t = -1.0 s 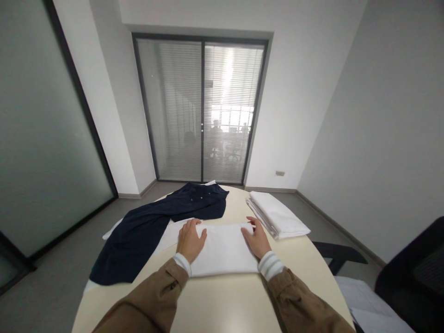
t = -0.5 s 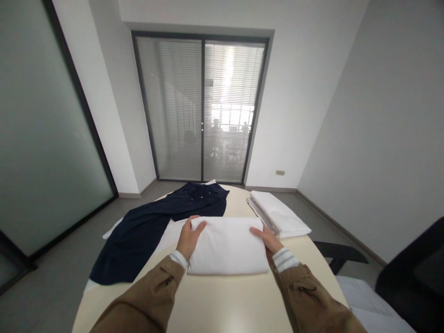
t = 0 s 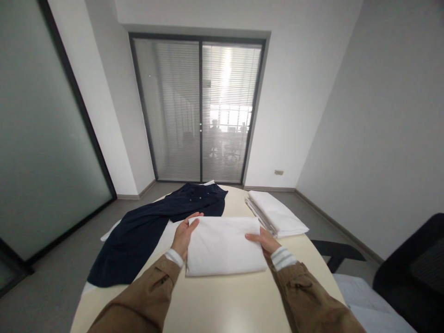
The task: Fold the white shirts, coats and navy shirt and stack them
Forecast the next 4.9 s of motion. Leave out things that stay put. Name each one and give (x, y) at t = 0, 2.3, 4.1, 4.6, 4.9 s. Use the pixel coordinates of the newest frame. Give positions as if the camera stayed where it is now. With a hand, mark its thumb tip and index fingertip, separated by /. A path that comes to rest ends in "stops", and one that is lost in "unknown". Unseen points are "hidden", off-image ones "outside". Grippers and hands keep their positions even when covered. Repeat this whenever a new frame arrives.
folded white shirt: (225, 245) (273, 206) (277, 209) stops
navy shirt: (148, 227) (148, 227) (224, 240) (216, 262) (217, 261)
white long-sleeved shirt: (166, 238) (166, 238) (149, 232) (146, 235) (146, 238)
left hand: (200, 218)/(198, 214) (184, 221)/(184, 213) (190, 229)/(188, 222) (191, 223)/(183, 215) (193, 225)/(183, 219)
right hand: (244, 235)/(243, 227) (263, 199)/(267, 196) (263, 217)/(255, 209) (229, 247)/(221, 249) (230, 256)/(224, 234)

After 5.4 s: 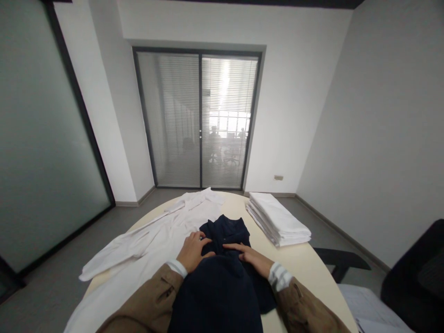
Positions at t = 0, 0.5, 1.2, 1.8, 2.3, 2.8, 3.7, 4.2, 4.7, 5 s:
navy shirt: (221, 276) (220, 280) (223, 279) (219, 270) (217, 270) (214, 268) (211, 269) (213, 268) stops
left hand: (213, 253)/(213, 241) (205, 235)/(205, 249) (208, 237)/(206, 237) (205, 241)/(194, 213) (190, 235)/(192, 232) (196, 236)/(184, 219) (178, 220)/(174, 216) (177, 223)/(170, 213) unknown
right hand: (237, 254)/(225, 247) (239, 240)/(244, 232) (245, 234)/(248, 230) (247, 230)/(247, 230) (243, 235)/(244, 226) (244, 238)/(248, 230) (246, 236)/(240, 225) (246, 263)/(232, 237) (251, 276)/(237, 241) (237, 301)/(234, 238)

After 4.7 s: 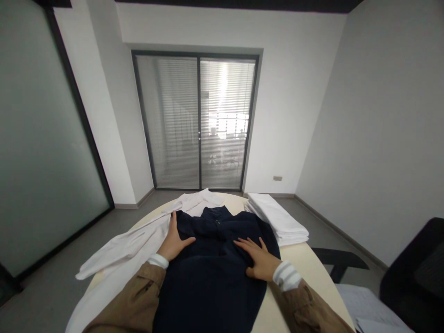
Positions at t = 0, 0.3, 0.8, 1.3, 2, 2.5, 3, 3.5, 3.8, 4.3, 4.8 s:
navy shirt: (214, 268) (214, 269) (221, 271) (220, 273) (221, 271) (217, 261) (207, 244) (203, 253) (203, 260) stops
right hand: (248, 275)/(234, 241) (234, 300)/(231, 238) (277, 313)/(248, 250) (239, 331)/(225, 257) (238, 227)/(238, 216) (237, 223)/(241, 221) (231, 206)/(237, 196) (213, 236)/(218, 218) (208, 269)/(209, 240) (217, 276)/(212, 248) outside/(170, 321)

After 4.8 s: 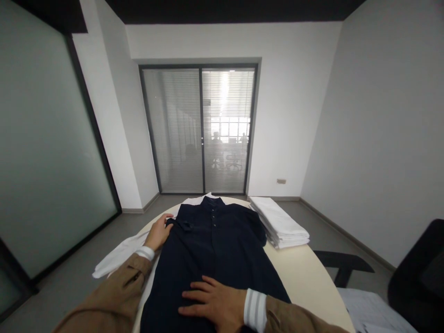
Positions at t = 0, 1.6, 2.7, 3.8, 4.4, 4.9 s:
left hand: (172, 227)/(174, 219) (183, 238)/(179, 227) (189, 227)/(187, 224) (211, 244)/(208, 231) (211, 245)/(209, 232) (212, 247)/(211, 233)
right hand: outside/(179, 311) outside (201, 299)/(193, 273) (254, 232)/(256, 232) (258, 216)/(259, 216) (249, 224)/(243, 208)

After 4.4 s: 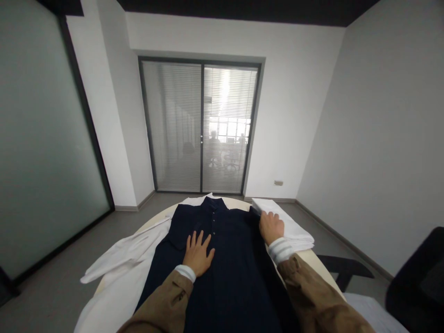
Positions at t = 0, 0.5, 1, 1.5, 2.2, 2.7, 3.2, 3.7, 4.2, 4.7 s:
navy shirt: (214, 265) (214, 266) (214, 265) (215, 265) (215, 265) (215, 265) (214, 266) (223, 266) stops
right hand: (264, 219)/(264, 219) (254, 227)/(247, 211) (240, 239)/(240, 220) (234, 240)/(231, 228) (232, 236)/(235, 225) (230, 238)/(234, 225) stops

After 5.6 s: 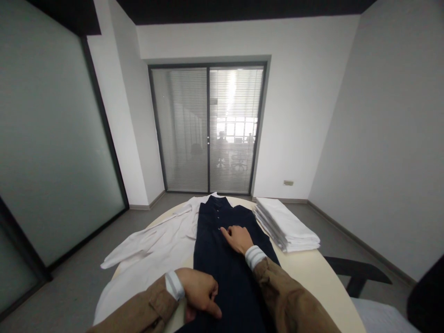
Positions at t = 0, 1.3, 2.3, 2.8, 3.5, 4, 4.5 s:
left hand: (214, 328)/(206, 313) (214, 251)/(215, 254) (234, 283)/(230, 250) unknown
right hand: (222, 230)/(227, 237) (213, 227)/(215, 232) (253, 237)/(259, 227) (253, 230)/(256, 227) (227, 233)/(223, 224) (224, 237)/(222, 229) (229, 227)/(227, 223)

